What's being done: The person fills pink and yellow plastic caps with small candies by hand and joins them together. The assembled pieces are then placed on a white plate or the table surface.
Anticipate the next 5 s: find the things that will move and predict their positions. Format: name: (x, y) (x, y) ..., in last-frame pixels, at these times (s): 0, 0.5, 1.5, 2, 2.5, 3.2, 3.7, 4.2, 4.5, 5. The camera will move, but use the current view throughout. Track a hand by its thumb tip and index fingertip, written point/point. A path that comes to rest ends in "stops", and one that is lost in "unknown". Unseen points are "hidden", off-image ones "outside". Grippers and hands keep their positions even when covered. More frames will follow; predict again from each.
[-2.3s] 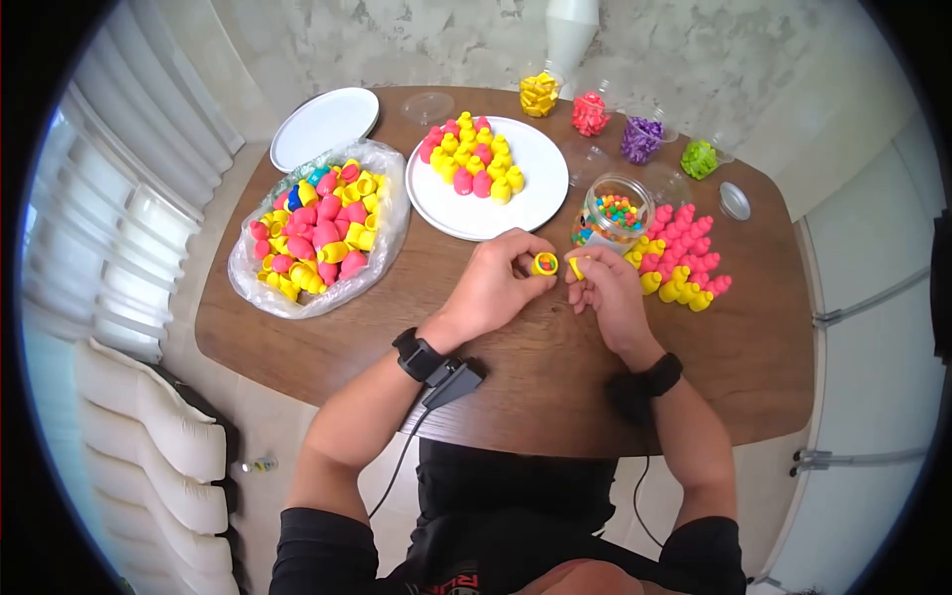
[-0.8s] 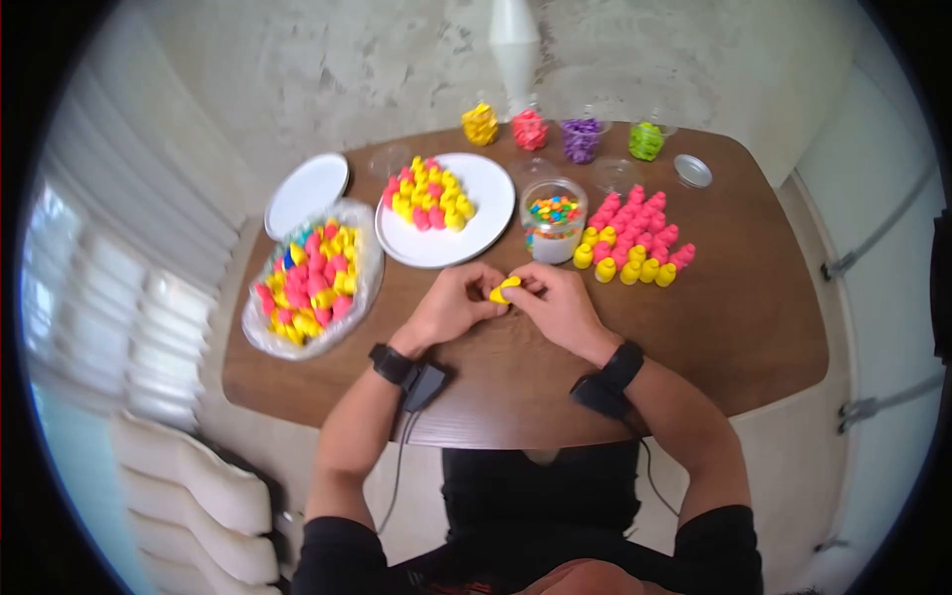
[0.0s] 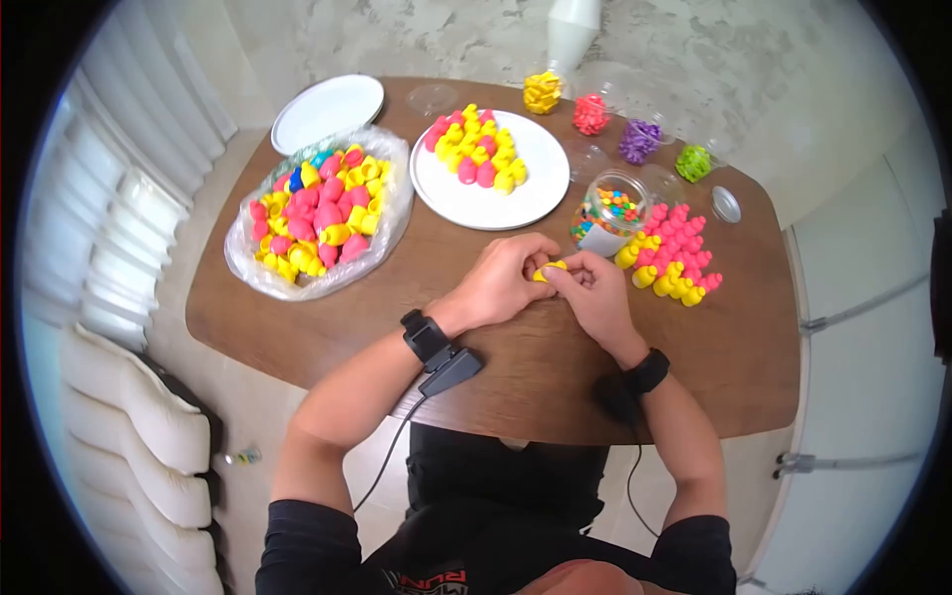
yellow plastic capsule body: (541, 274) (521, 219) (643, 288) (684, 313) stops
yellow plastic capsule body: (504, 181) hidden hidden hidden (529, 200) (552, 268) (553, 262) (546, 245) (538, 210) (596, 185)
left hand: (551, 287)/(552, 256) (540, 241)/(534, 209) (693, 318)/(707, 310) (547, 181)/(542, 168) (541, 216)/(534, 196) (553, 282)/(550, 263) (559, 277)/(553, 256) (556, 259)/(550, 239) (557, 221)/(545, 197) (611, 204)/(609, 182)
right hand: (549, 271)/(550, 269) (555, 293)/(561, 295) (557, 324)/(553, 310) (553, 289)/(557, 293) (557, 274)/(556, 277) (557, 263)/(556, 266) (570, 256)/(562, 259) (577, 254)/(569, 252) (554, 268)/(558, 260) (565, 271)/(567, 267)

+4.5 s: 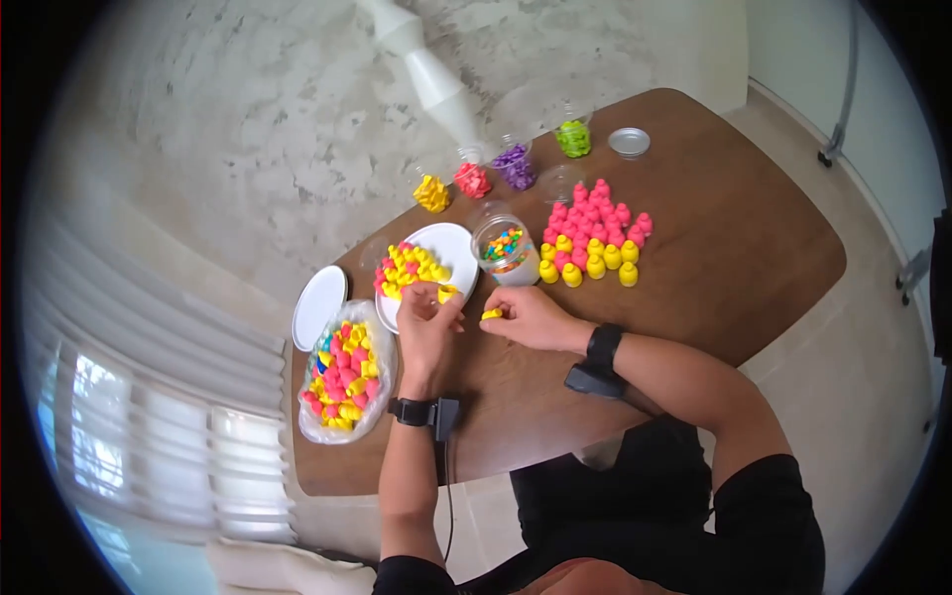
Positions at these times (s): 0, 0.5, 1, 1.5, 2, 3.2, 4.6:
yellow plastic capsule body: (448, 295) (472, 247) (482, 327) (485, 329) (483, 330) (566, 275) (603, 289)
left hand: (457, 295)/(440, 286) (481, 255)/(471, 241) (491, 337)/(482, 321) (486, 340)/(472, 322) (486, 339)/(468, 314) (564, 294)/(573, 260) (436, 284)/(434, 266)
right hand: (484, 324)/(490, 315) (487, 323)/(496, 317) (486, 320)/(492, 314) (487, 333)/(488, 322) (483, 334)/(479, 325) (489, 325)/(488, 318) (488, 335)/(501, 333)

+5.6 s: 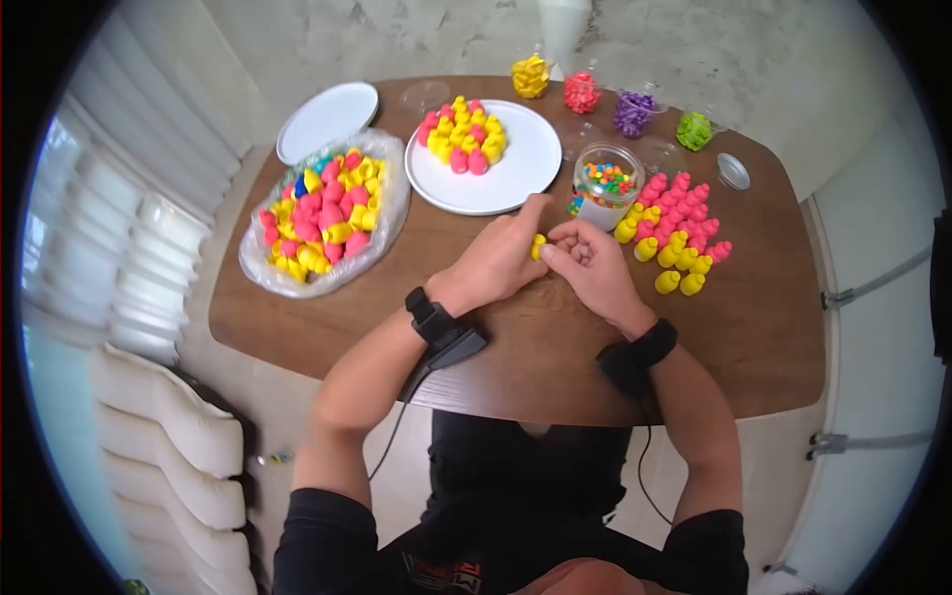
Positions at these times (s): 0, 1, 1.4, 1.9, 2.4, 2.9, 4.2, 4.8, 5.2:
yellow plastic capsule body: (540, 247) (554, 245) (555, 242) (522, 206) (602, 181) (593, 153) (540, 251) (519, 247) (549, 250)
yellow plastic cap: hidden (563, 240) (567, 237) (547, 259) (551, 265) (551, 265) (541, 246) hidden hidden
left hand: (546, 256)/(548, 203) (554, 259)/(547, 240) (559, 259)/(558, 239) (546, 222)/(540, 197) (635, 206)/(636, 181) (614, 171)/(634, 153) (532, 263)/(538, 227) (523, 264)/(521, 231) (562, 262)/(563, 247)
right hand: (543, 249)/(547, 247) (551, 246)/(557, 236) (569, 229)/(565, 227) (542, 269)/(553, 258) (548, 277)/(555, 268) (550, 276)/(553, 269) (538, 261)/(537, 245) (533, 280)/(547, 284) (536, 310)/(542, 307)

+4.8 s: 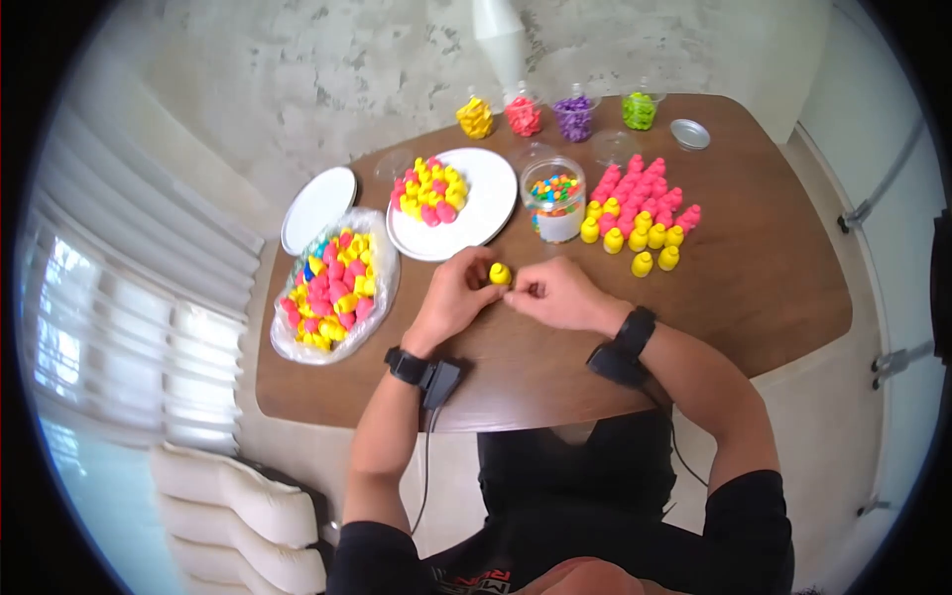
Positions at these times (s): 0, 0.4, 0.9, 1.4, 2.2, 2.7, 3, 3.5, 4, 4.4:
yellow plastic capsule body: (500, 275) (524, 271) (618, 277) (637, 267) (665, 251) stops
pink plastic capsule body: (446, 213) (446, 213) (446, 213) (446, 213) (447, 215) (473, 217) (519, 265) (520, 275) (520, 259) (486, 237)
left hand: (501, 289)/(492, 261) (530, 278)/(529, 264) (627, 287)/(627, 269) (656, 261)/(663, 239) (448, 211)/(433, 193) (486, 228)/(475, 220) (519, 278)/(511, 263) (524, 287)/(513, 279) (523, 270)/(524, 253) (497, 241)/(486, 232)
right hand: (509, 301)/(525, 301) (516, 326)/(525, 322) (520, 322)/(511, 306) (520, 316)/(519, 307) (514, 310)/(521, 310) (512, 290)/(513, 287) (511, 280)/(523, 265) (517, 264)/(523, 268) (523, 252)/(523, 253) (514, 269)/(521, 268)

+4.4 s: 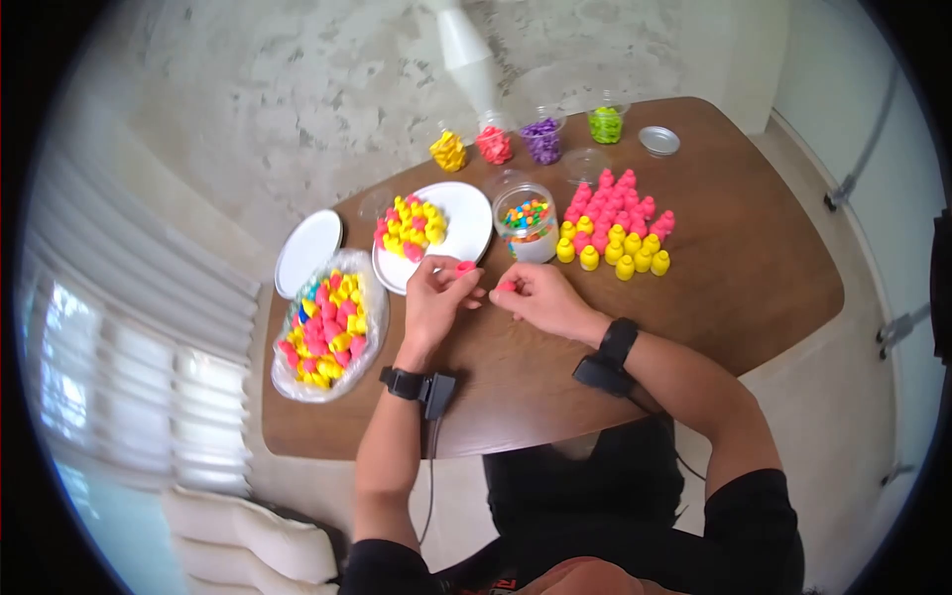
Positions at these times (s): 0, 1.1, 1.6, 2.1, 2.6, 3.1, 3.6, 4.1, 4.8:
pink plastic capsule body: (466, 268) (491, 296) (494, 299) (496, 298) (481, 295) (527, 288) (595, 282) (609, 268) (612, 268)
left hand: (474, 270)/(464, 263) (497, 307)/(495, 283) (496, 310)/(483, 278) (497, 309)/(488, 278) (488, 304)/(482, 285) (529, 294)/(530, 281) (593, 289)/(600, 272) (603, 292)/(609, 280) (413, 246)/(400, 236)
right hand: (494, 296)/(501, 294) (496, 286)/(501, 287) (496, 300)/(488, 289) (492, 305)/(494, 296) (490, 338)/(506, 331) (501, 371)/(503, 354) (508, 360)/(517, 350) (496, 352)/(485, 341) (492, 344)/(498, 342)

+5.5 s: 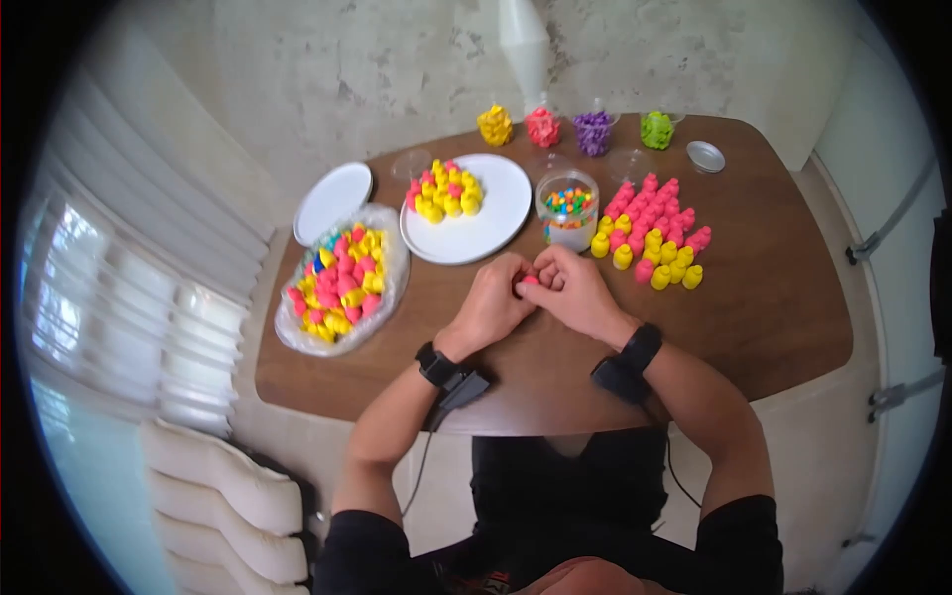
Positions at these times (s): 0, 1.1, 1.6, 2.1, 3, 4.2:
pink plastic capsule body: (528, 283) (536, 276) (507, 259) (533, 196) (523, 278) (531, 280)
left hand: (534, 292)/(529, 276) (531, 288)/(524, 276) (516, 266)/(505, 246) (555, 206)/(551, 182) (523, 286)/(518, 269) (531, 296)/(517, 262)
right hand: (525, 285)/(536, 273) (532, 264)/(531, 269) (525, 275)/(531, 272) stops

